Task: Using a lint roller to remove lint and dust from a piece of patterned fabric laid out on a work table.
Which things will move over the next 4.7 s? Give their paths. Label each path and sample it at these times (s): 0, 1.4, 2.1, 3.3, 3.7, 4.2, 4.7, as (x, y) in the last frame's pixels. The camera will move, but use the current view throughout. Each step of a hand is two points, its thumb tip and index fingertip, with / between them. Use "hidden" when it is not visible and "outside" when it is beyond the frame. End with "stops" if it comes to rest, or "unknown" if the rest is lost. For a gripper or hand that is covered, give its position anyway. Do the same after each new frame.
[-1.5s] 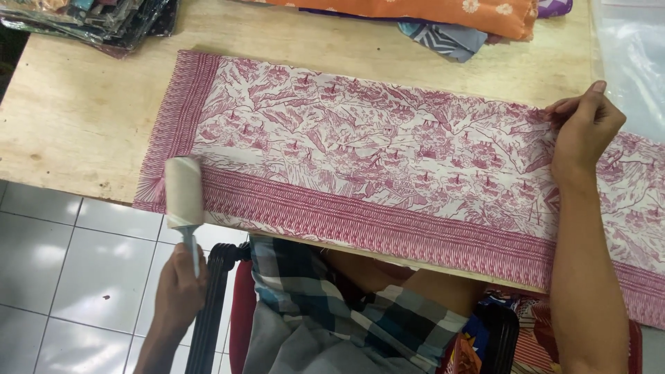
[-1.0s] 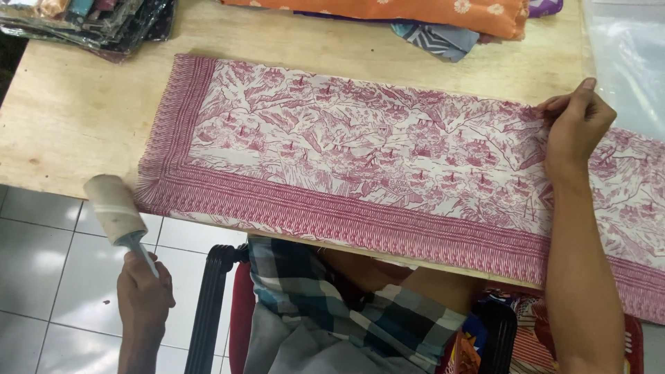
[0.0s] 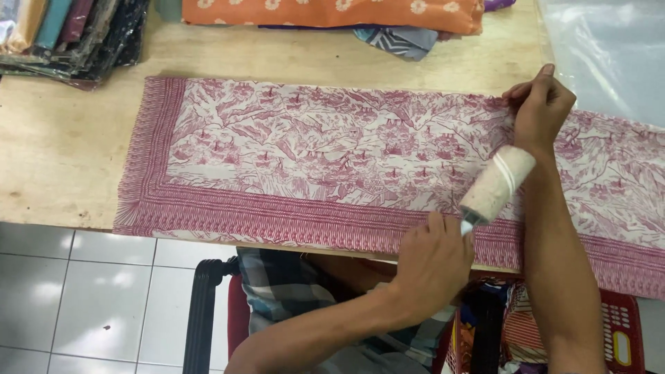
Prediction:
lint roller with white and gray handle: (487, 197) (287, 138) (108, 172) (239, 184) (132, 206) (241, 176) (441, 155)
left hand: (469, 235)/(447, 239) (292, 171)/(281, 186) (119, 200)/(118, 221) (241, 217)/(233, 238) (142, 233)/(142, 256) (241, 229)/(251, 247) (438, 186)/(412, 197)

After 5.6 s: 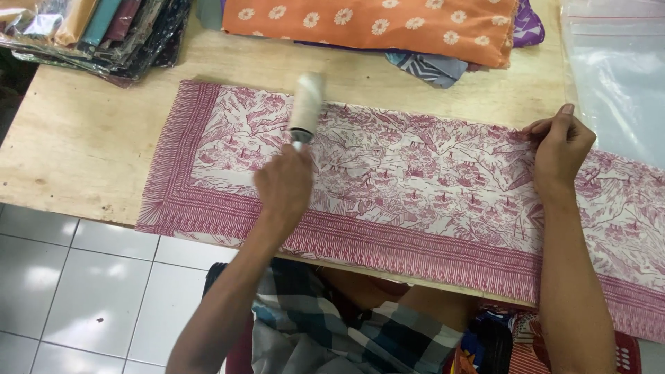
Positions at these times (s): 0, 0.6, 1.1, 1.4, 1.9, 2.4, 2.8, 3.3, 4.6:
lint roller with white and gray handle: (304, 119) (192, 111) (209, 128) (385, 206) (292, 167) (115, 160) (330, 178) (454, 102) (486, 115)
left hand: (305, 147)/(293, 168) (199, 135)/(193, 164) (219, 161)/(214, 188) (368, 236)/(355, 251) (289, 194)/(275, 212) (125, 183)/(126, 209) (315, 204)/(311, 231) (445, 153)/(434, 159) (187, 89)/(182, 61)
right hand: (568, 102)/(531, 133) (568, 102)/(530, 132) (565, 103)/(528, 132) (566, 102)/(529, 132) (562, 102)/(526, 132) (563, 103)/(528, 131) (564, 102)/(529, 132) (458, 148)/(443, 182) (468, 136)/(451, 153)

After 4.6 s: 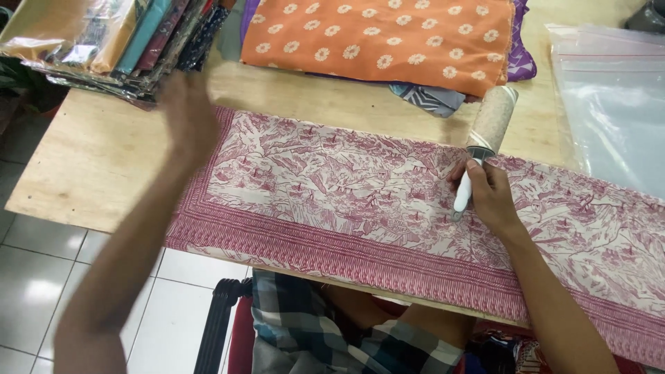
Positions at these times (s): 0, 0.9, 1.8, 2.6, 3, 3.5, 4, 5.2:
lint roller with white and gray handle: (484, 142) (482, 142) (461, 197) (481, 279) (491, 292) (395, 278) (331, 274) (415, 275)
left hand: (205, 112)/(202, 87) (266, 113)/(259, 114) (243, 186)/(230, 157) (216, 222)/(210, 177) (204, 231)/(195, 183) (191, 232)/(188, 187) (175, 227)/(182, 190) (268, 255)/(275, 215)
right hand: (468, 161)/(451, 177) (464, 161)/(448, 176) (451, 233)/(446, 240) (468, 316)/(471, 313) (470, 330)/(476, 326) (388, 318)/(395, 321) (327, 315)/(334, 321) (413, 317)/(414, 320)

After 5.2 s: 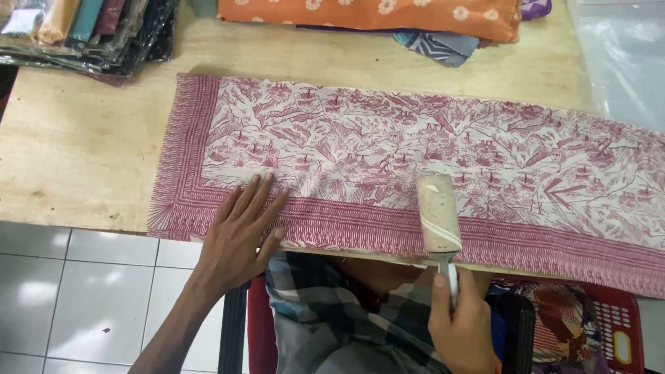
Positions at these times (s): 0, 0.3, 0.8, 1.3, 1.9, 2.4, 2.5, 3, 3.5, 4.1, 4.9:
lint roller with white and gray handle: (442, 235) (470, 202) (408, 61) (414, 58) stops
left hand: (284, 230)/(286, 188) (273, 248)/(279, 204) (207, 208)/(200, 174) (267, 126)/(255, 92) (285, 230)/(290, 187) (280, 244)/(292, 222) (277, 240)/(289, 224) (274, 241)/(283, 229) (222, 250)/(253, 214) (178, 225)/(187, 217) (143, 230)/(155, 220)
right hand: (439, 276)/(438, 279) (465, 245)/(463, 255) (430, 87)/(440, 70) (295, 255)/(280, 205) (375, 270)/(366, 221) (405, 260)/(396, 242) (405, 258)/(397, 243) (402, 256)/(398, 243) (405, 258)/(402, 248) (407, 259)/(405, 254) (404, 269)/(400, 249)

